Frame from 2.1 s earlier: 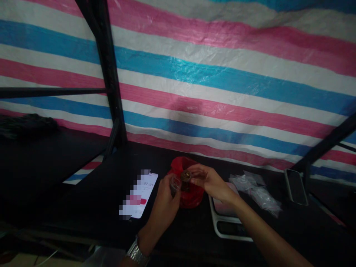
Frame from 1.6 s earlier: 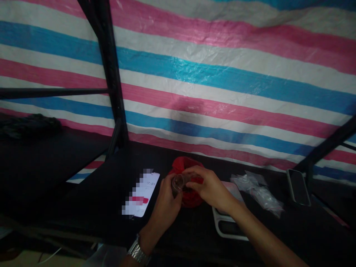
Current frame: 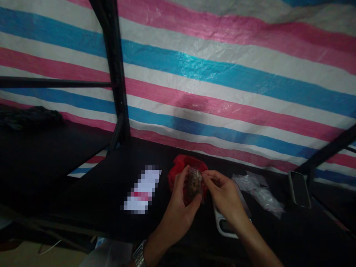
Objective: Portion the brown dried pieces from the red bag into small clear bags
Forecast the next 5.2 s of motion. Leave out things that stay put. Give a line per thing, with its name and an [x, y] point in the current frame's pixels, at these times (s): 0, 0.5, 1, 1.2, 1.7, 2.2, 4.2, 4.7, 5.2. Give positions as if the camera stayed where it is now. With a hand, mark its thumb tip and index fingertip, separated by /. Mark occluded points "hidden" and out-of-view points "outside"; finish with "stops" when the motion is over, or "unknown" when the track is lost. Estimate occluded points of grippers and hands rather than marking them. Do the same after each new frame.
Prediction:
small clear zip bag: [193, 185] [195, 175] [192, 175] [199, 182] [196, 185] [194, 178] [229, 193] [229, 193] [232, 194]
left hand: [197, 192]/[188, 167] [192, 179]/[190, 168] [192, 179]/[188, 167] [200, 182]/[197, 170] [195, 174]/[191, 171] [188, 175]/[192, 172] unknown
right hand: [199, 173]/[197, 176] [193, 163]/[192, 162] [200, 168]/[199, 165] [212, 174]/[206, 169] [204, 175]/[203, 166] [190, 168]/[190, 159] [249, 184]/[244, 186] [245, 186]/[239, 182] [241, 183]/[238, 184]

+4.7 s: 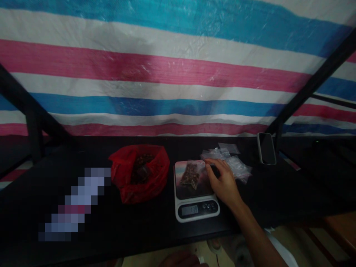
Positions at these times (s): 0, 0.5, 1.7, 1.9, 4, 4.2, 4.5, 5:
small clear zip bag: [191, 176] [189, 178] [147, 166] [146, 167] [189, 178] [189, 178] [182, 170] [144, 164]
right hand: [206, 165]/[202, 161] [196, 164]/[197, 165] [138, 156]/[136, 149] [134, 158]/[135, 149] [203, 166]/[200, 166] [201, 167]/[200, 168] [184, 149]/[188, 151] [139, 150]/[135, 144]

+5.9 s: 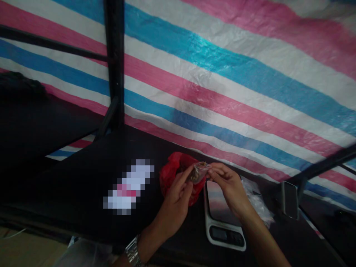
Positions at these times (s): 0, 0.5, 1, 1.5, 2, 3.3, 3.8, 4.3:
small clear zip bag: [199, 174] [231, 200] [228, 200] [228, 200] [228, 200] [219, 187] [208, 203] [208, 204]
left hand: [191, 180]/[194, 165] [199, 196]/[209, 183] [197, 195]/[202, 186] [195, 195]/[197, 195] [192, 197]/[195, 193] [197, 186]/[196, 173] [205, 196]/[210, 194] [206, 194]/[208, 197]
right hand: [207, 170]/[206, 168] [242, 190]/[238, 190] [253, 192]/[246, 191] [246, 191]/[239, 190] [239, 190]/[234, 194] [229, 176]/[227, 182] [211, 196]/[210, 199] [211, 197]/[208, 198]

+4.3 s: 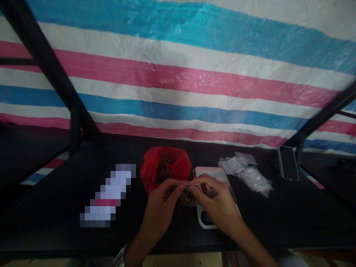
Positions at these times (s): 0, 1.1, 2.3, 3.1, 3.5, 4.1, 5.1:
small clear plastic scoop cup: [164, 174] [164, 174] [164, 174] [164, 174] [166, 175] [156, 179] [155, 184]
small clear zip bag: [189, 194] [206, 162] [197, 158] stops
small clear zip bag: hidden hidden [226, 164] [160, 209] [138, 200] [146, 191] [140, 196]
left hand: [184, 185]/[188, 186] [175, 187]/[181, 171] [172, 202]/[183, 197] [169, 213]/[169, 190] [143, 200]/[144, 187] [144, 194]/[149, 183] [142, 196]/[145, 182]
right hand: [190, 186]/[187, 188] [212, 152]/[211, 154] [218, 154]/[219, 153] [163, 191]/[162, 201] [163, 175]/[163, 170] [157, 183]/[146, 178] [151, 192]/[139, 186]

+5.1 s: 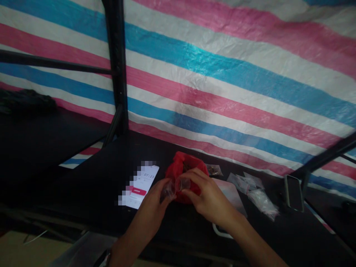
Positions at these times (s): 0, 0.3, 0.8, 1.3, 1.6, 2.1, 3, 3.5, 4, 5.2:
small clear plastic scoop cup: [185, 183] [195, 173] [200, 177] [192, 171] [188, 173] [190, 170] [192, 169] [193, 176] [188, 176] [183, 181]
small clear zip bag: [168, 191] [164, 187] [181, 181] [177, 177] [171, 173] [171, 172] [175, 178] [182, 193] [174, 188] [173, 192]
left hand: [172, 192]/[172, 181] [171, 187]/[169, 177] [185, 180]/[184, 174] [181, 175]/[179, 169] [177, 166]/[178, 167] [175, 171]/[172, 163] [178, 180]/[175, 171] [188, 189]/[185, 187] [182, 181]/[180, 181] [181, 188]/[178, 183]
right hand: [183, 189]/[176, 181] [195, 178]/[189, 172] [207, 187]/[197, 177] [198, 172]/[190, 166] [191, 176]/[179, 169] [190, 174]/[185, 168] [196, 172]/[187, 166] [200, 181]/[188, 178] [192, 185]/[181, 180] [192, 180]/[176, 174]

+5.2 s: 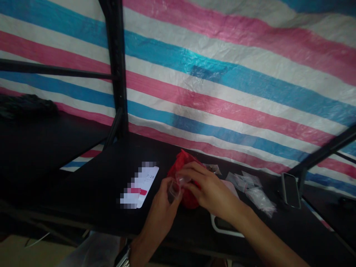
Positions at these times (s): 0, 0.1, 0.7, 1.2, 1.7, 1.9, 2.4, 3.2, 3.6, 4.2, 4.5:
small clear plastic scoop cup: [182, 179] [195, 168] [189, 172] [185, 175] [185, 176] [185, 175] [192, 172] [185, 172] [185, 173] [185, 175] [185, 177]
small clear zip bag: [173, 191] [174, 191] [173, 174] [166, 174] [165, 174] [165, 175] [174, 179] [174, 181] [173, 179] [165, 177] [160, 175]
left hand: [181, 187]/[178, 182] [180, 187]/[176, 184] [178, 177]/[174, 170] [171, 176]/[169, 171] [173, 175]/[169, 171] [174, 175]/[169, 171] [183, 175]/[176, 173] [183, 177]/[177, 173] [177, 178]/[174, 174] unknown
right hand: [191, 179]/[176, 173] [199, 172]/[186, 167] [195, 176]/[186, 172] [192, 178]/[183, 171] [187, 180]/[178, 176] [187, 181]/[178, 177] [193, 179]/[189, 168] [191, 176]/[179, 167] [196, 175]/[191, 173] [189, 178]/[184, 175] [188, 182]/[180, 179]

